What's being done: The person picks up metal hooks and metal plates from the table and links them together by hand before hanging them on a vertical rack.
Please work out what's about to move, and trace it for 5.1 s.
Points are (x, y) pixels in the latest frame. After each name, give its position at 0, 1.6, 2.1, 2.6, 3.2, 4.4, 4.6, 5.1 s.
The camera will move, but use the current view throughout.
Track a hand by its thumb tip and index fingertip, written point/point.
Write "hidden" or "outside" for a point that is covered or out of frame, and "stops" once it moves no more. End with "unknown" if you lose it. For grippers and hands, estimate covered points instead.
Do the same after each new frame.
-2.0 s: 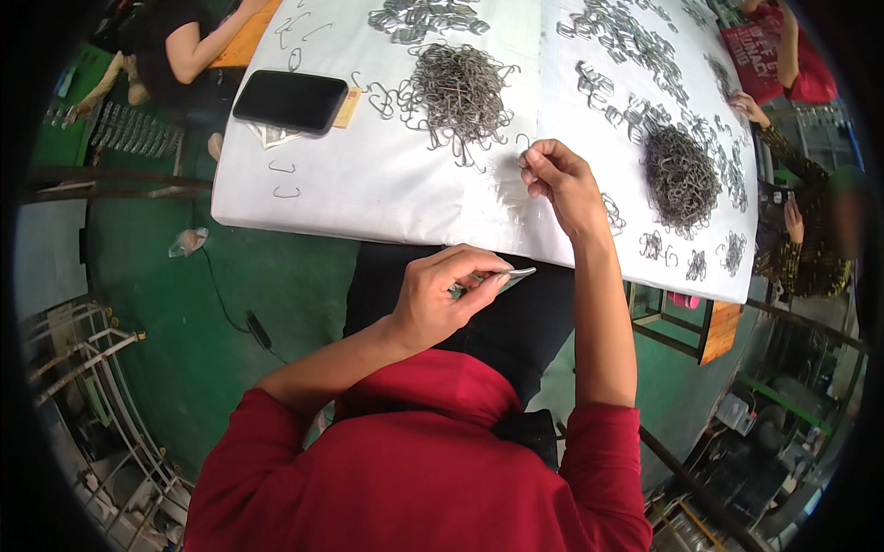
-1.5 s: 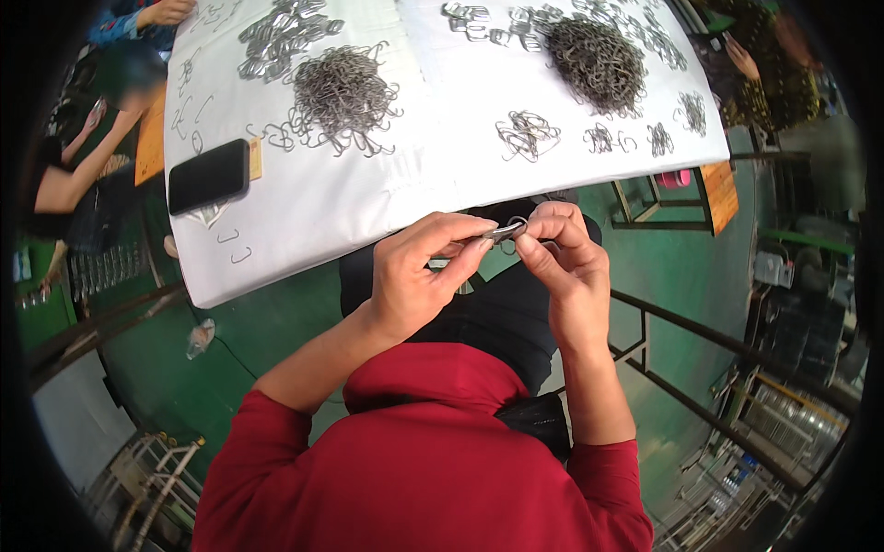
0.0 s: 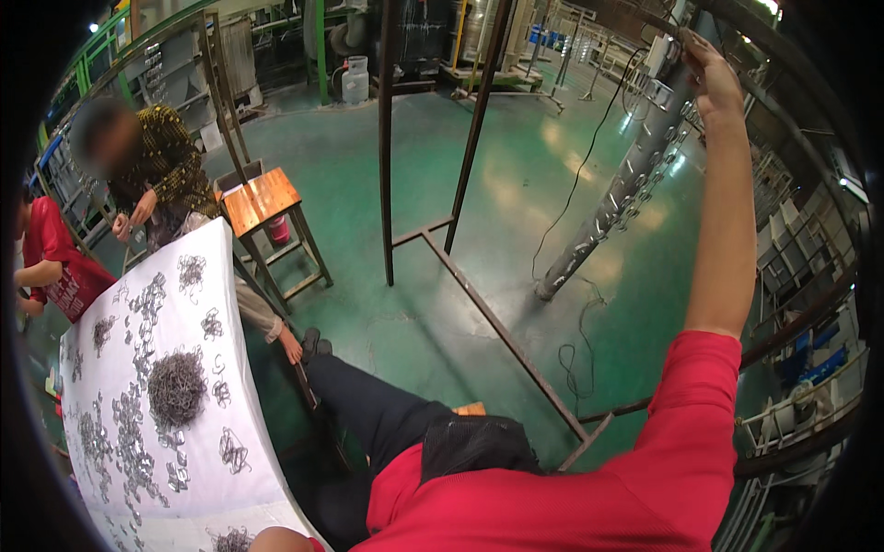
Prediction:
wire hook: hidden hidden (276, 528) (234, 445) hidden hidden hidden hidden
right hand: (686, 34)/(679, 27) (265, 448)/(255, 446) (272, 526)/(267, 522) (229, 441)/(225, 436) (216, 493)/(214, 491) (171, 469)/(161, 457) (163, 435)/(155, 426) (164, 422)/(155, 413)

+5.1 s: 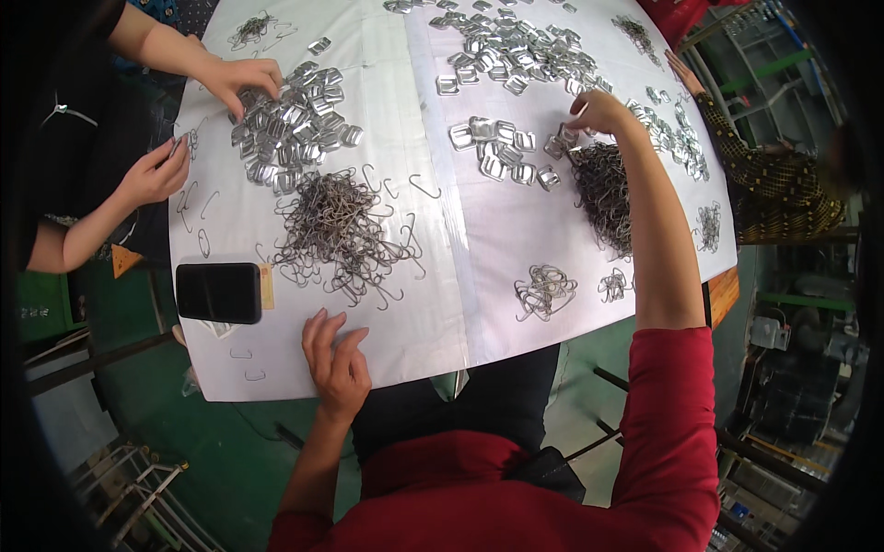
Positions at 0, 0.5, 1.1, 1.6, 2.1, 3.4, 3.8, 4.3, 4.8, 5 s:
long wire hook: (424, 188) (424, 188) (424, 188) (424, 188) (424, 188) (424, 188) (424, 188) (424, 188) (415, 212) (315, 300)
chain of linked metal plates and hooks: hidden hidden hidden hidden hidden (575, 356) (551, 362) (535, 365) (545, 367) (550, 366)
left hand: (346, 346)/(359, 331) (346, 347)/(361, 334) (345, 348)/(362, 334) (344, 349)/(363, 335) (346, 350)/(364, 338) (401, 195)/(398, 187) (418, 212)/(410, 207) (415, 217)/(404, 214) (414, 239)/(404, 234) (321, 317)/(312, 315)
right hand: (565, 131)/(571, 115) (584, 147)/(582, 139) (582, 144)/(581, 131) (610, 124)/(608, 111) (586, 127)/(606, 129) (577, 355)/(577, 352) (552, 370)/(554, 365) (540, 371)/(540, 367) (550, 375)/(550, 371) (553, 374)/(554, 371)

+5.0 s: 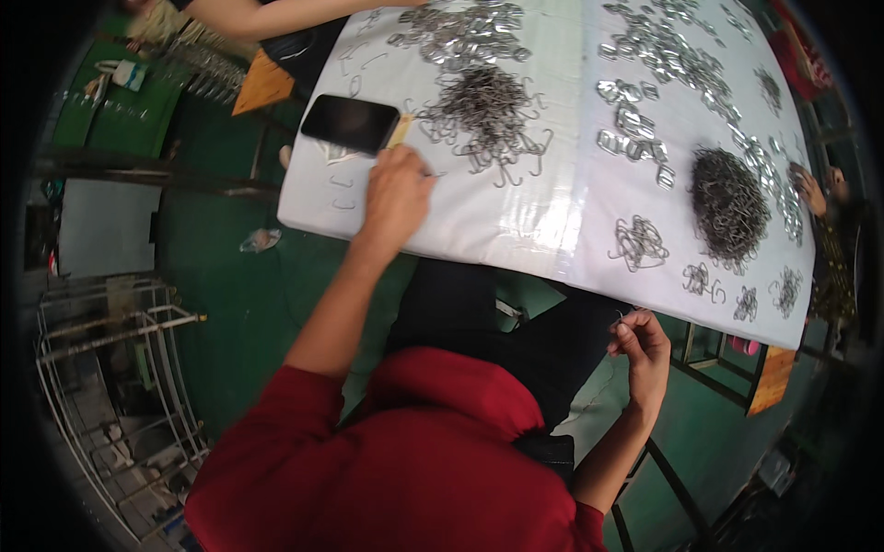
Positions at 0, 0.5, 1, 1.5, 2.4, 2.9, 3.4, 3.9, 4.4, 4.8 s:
long wire hook: (430, 175) (350, 192) stops
chain of linked metal plates and hooks: (620, 316) (599, 308) (586, 298) (631, 260) (643, 208) (645, 206) (592, 162) (499, 100) (573, 155) (642, 176)
slotted metal plate: hidden hidden hidden (606, 163) (633, 213) (640, 205) (577, 179) (571, 175) (563, 171) (627, 188)
slotted metal plate: hidden hidden hidden hidden hidden (625, 117) (603, 144) (501, 89) (582, 141) (649, 171)
wire hook: hidden hidden hidden hidden hidden hidden hidden (549, 146) (607, 148) (668, 155)
left hand: (434, 179)/(427, 173) (342, 203)/(333, 185) (429, 159)/(428, 141) (601, 165)/(606, 155) (626, 225)/(642, 172) (634, 151)/(630, 129) (591, 144)/(592, 132) (490, 99)/(490, 82) (568, 144)/(567, 131) (630, 162)/(633, 153)
right hand: (620, 323)/(621, 323) (598, 314)/(600, 315) (589, 308)/(590, 303) (627, 263)/(622, 265) (655, 201)/(651, 200) (664, 204)/(660, 200) (594, 171)/(594, 169) (560, 150)/(558, 143) (594, 157)/(600, 162) (670, 167)/(676, 168)

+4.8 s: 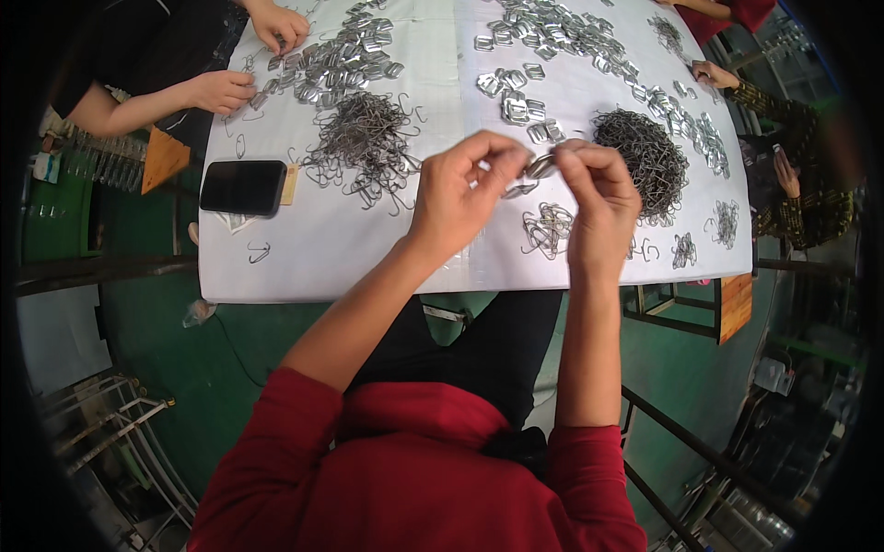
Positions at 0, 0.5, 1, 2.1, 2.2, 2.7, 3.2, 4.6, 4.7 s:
chain of linked metal plates and hooks: (533, 174) (632, 196) (538, 184) (368, 116) (383, 122) (463, 135) (583, 141) (368, 74) (367, 77)
slotted metal plate: (519, 190) (617, 201) (524, 203) hidden hidden hidden (552, 166) hidden hidden
slotted metal plate: (540, 166) (643, 191) (540, 181) hidden hidden hidden (577, 145) hidden hidden
slotted metal plate: hidden hidden (541, 123) (365, 90) (381, 98) (477, 103) (609, 115) (371, 72) (368, 76)
wire hook: (558, 144) (672, 182) (556, 162) hidden hidden hidden hidden hidden hidden
wire hook: hidden hidden hidden (441, 156) (447, 143) (495, 90) (645, 100) hidden hidden
left hand: (520, 159)/(522, 149) (569, 166)/(569, 145) (546, 124)/(544, 118) (352, 102)/(365, 79) (368, 106)/(382, 82) (463, 115)/(478, 87) (520, 117)/(521, 104) outside (379, 6)/outside
right hand: (562, 156)/(569, 155) (663, 187)/(670, 192) (554, 172)/(557, 175) (450, 160)/(454, 160) (459, 151)/(462, 151) (496, 101)/(495, 102) (639, 112)/(640, 106) (451, 187)/(464, 185) (470, 187)/(479, 189)

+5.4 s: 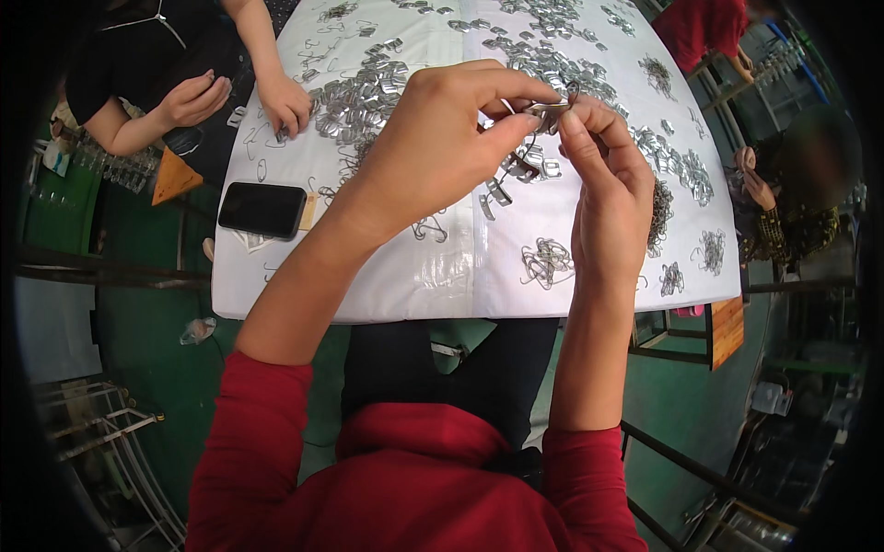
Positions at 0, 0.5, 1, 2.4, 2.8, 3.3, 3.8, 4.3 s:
chain of linked metal plates and hooks: (525, 159) (563, 164) (639, 256) (468, 354) (452, 347) (462, 343) (480, 344) (484, 338)
slotted metal plate: (486, 207) (520, 196) hidden hidden hidden hidden hidden hidden
slotted metal plate: (499, 192) (540, 188) (610, 253) hidden hidden hidden hidden hidden
slotted metal plate: (522, 167) (563, 168) (639, 256) hidden hidden hidden hidden hidden
slotted metal plate: (547, 115) (591, 126) (687, 252) hidden hidden hidden hidden hidden
wire hook: (570, 99) (626, 97) (735, 255) hidden hidden hidden hidden hidden
wire hook: hidden hidden hidden hidden (441, 227) (480, 246) (493, 336) (503, 334)
left hand: (528, 120)/(548, 96) (556, 106)/(574, 77) (562, 160)/(557, 129) (472, 338)/(494, 319) (453, 347)/(470, 320) (455, 350)/(467, 333) (471, 350)/(484, 330) (474, 333)/(487, 312)
right hand: (567, 117)/(560, 118) (614, 120)/(611, 109) (714, 262)/(718, 252) (482, 353)/(483, 342) (450, 226)/(451, 219) (484, 258)/(486, 255) (490, 346)/(494, 343) (494, 346)/(501, 343)

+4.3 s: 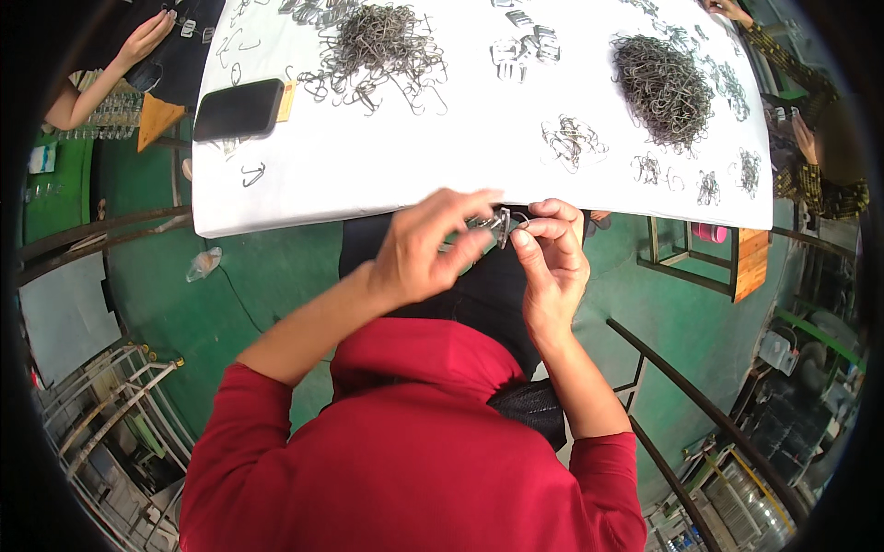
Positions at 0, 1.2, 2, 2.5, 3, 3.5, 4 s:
chain of linked metal plates and hooks: (497, 225) (477, 233) (475, 225) (499, 227) (498, 229) (496, 217) (485, 211)
wire hook: hidden hidden (495, 159) (512, 215) (524, 227) (506, 211) hidden
slotted metal plate: hidden hidden hidden hidden (509, 49) (491, 187) (488, 202)
left hand: (484, 219)/(500, 191) (472, 226)/(485, 204) (462, 235)/(479, 213) (488, 240)/(503, 216) (501, 52)/(509, 41) (489, 184)/(506, 163) (474, 213)/(496, 187)
right hand: (510, 236)/(519, 232) (486, 235)/(494, 229) (498, 153)/(502, 155) (508, 227)/(512, 223) (511, 241)/(519, 233) (503, 228)/(509, 221) (508, 210)/(513, 201)

